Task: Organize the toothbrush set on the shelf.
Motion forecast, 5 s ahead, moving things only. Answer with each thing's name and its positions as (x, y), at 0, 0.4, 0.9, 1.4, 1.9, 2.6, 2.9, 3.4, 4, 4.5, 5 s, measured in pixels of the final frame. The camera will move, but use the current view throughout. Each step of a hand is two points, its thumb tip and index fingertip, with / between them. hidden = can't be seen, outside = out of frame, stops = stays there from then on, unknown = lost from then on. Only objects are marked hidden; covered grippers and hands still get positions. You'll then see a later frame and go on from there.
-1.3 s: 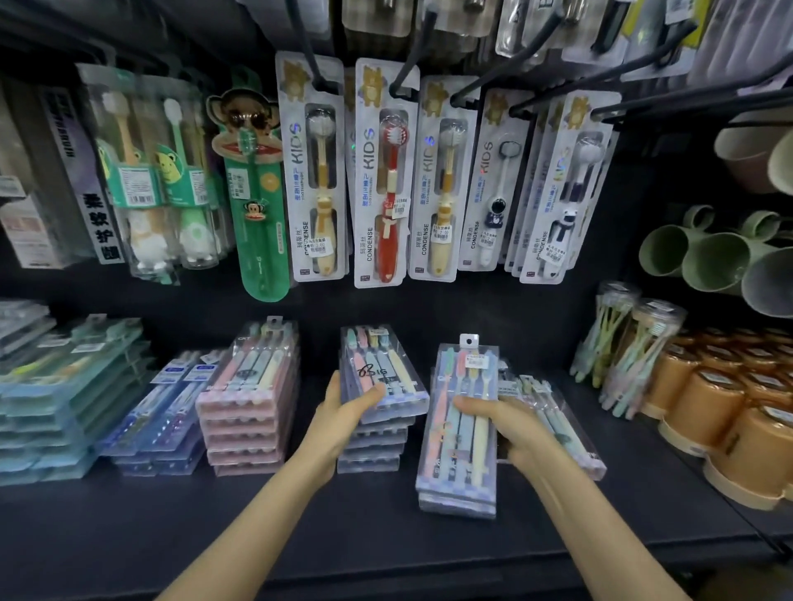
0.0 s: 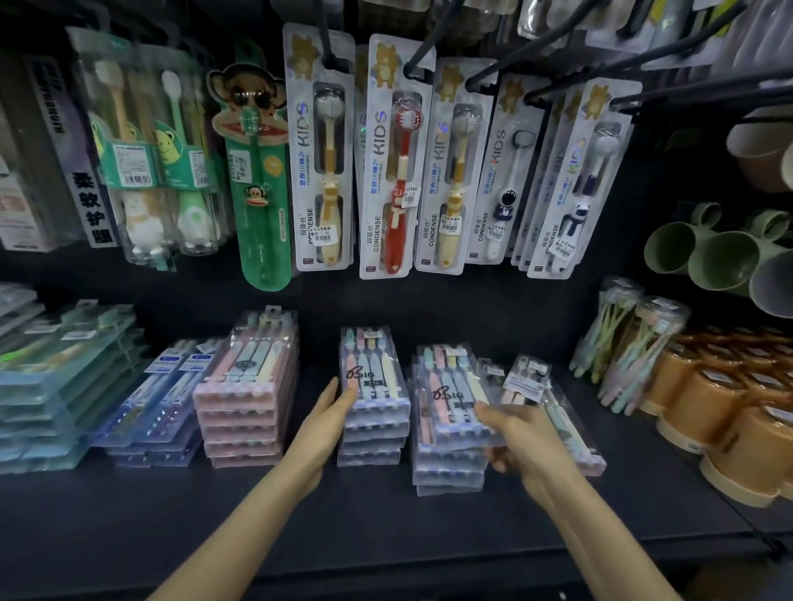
blue toothbrush multipack with BIG logo: (455, 394) (450, 402) (424, 370) (419, 369) stops
stack of blue toothbrush multipacks: (446, 446) (447, 449) (426, 425) (421, 426) (413, 425) stops
pink toothbrush multipack: (570, 430) (570, 430) (570, 430) (570, 430) (570, 430) (577, 423) (561, 424) (576, 414) (568, 407) (530, 389) (256, 460)
black and white toothbrush pack: (523, 388) (523, 388) (523, 388) (523, 388) (523, 388) (523, 388) (535, 389) (514, 387) (506, 392) stops
left hand: (359, 376)/(340, 369) (365, 381)/(341, 357) (359, 381)/(341, 355) (340, 363)/(326, 360) (324, 381)/(322, 360) (450, 448)/(447, 402) (539, 416)/(523, 389) (534, 411)/(493, 388) (540, 417)/(495, 396) (508, 396)/(491, 376) (241, 445)/(255, 418)
right hand: (472, 404)/(478, 414) (466, 413)/(480, 394) (436, 386)/(441, 372) (440, 381)/(452, 374) (431, 389)/(438, 367) (524, 406)/(550, 397) (537, 426)/(554, 415) (546, 445)/(579, 421) (558, 438)/(564, 438) (533, 442)/(548, 407) (312, 485)/(324, 427)

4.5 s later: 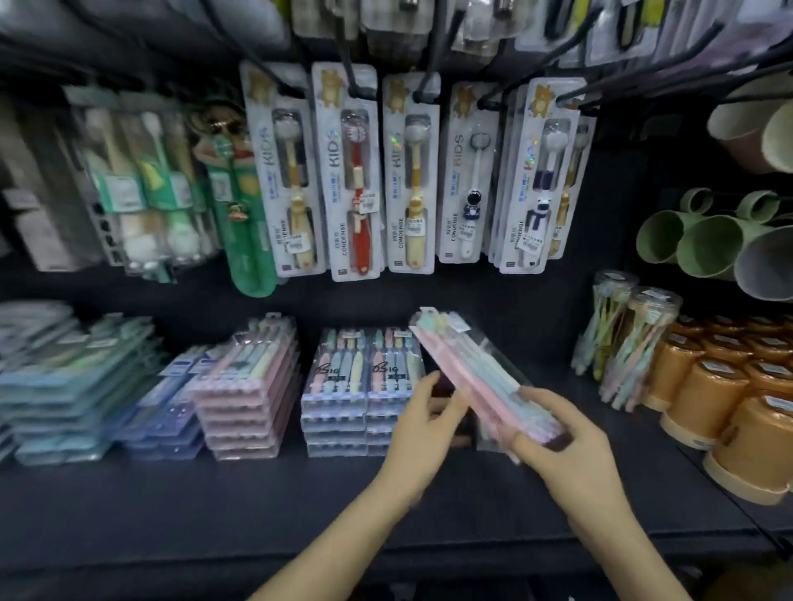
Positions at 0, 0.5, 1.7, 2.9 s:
pink toothbrush multipack: (487, 378) (229, 441) (231, 340) (244, 343)
black and white toothbrush pack: (490, 391) (489, 393) (489, 393) (460, 387)
clear toothbrush twin packs: (484, 404) (484, 404) (484, 404) (459, 425)
left hand: (470, 386)/(459, 368) (216, 431)/(232, 408) (203, 372)/(202, 344) (381, 403)/(372, 395)
right hand: (492, 429)/(509, 395) (275, 466)/(294, 416) (255, 343)/(258, 348) (460, 411)/(482, 388)

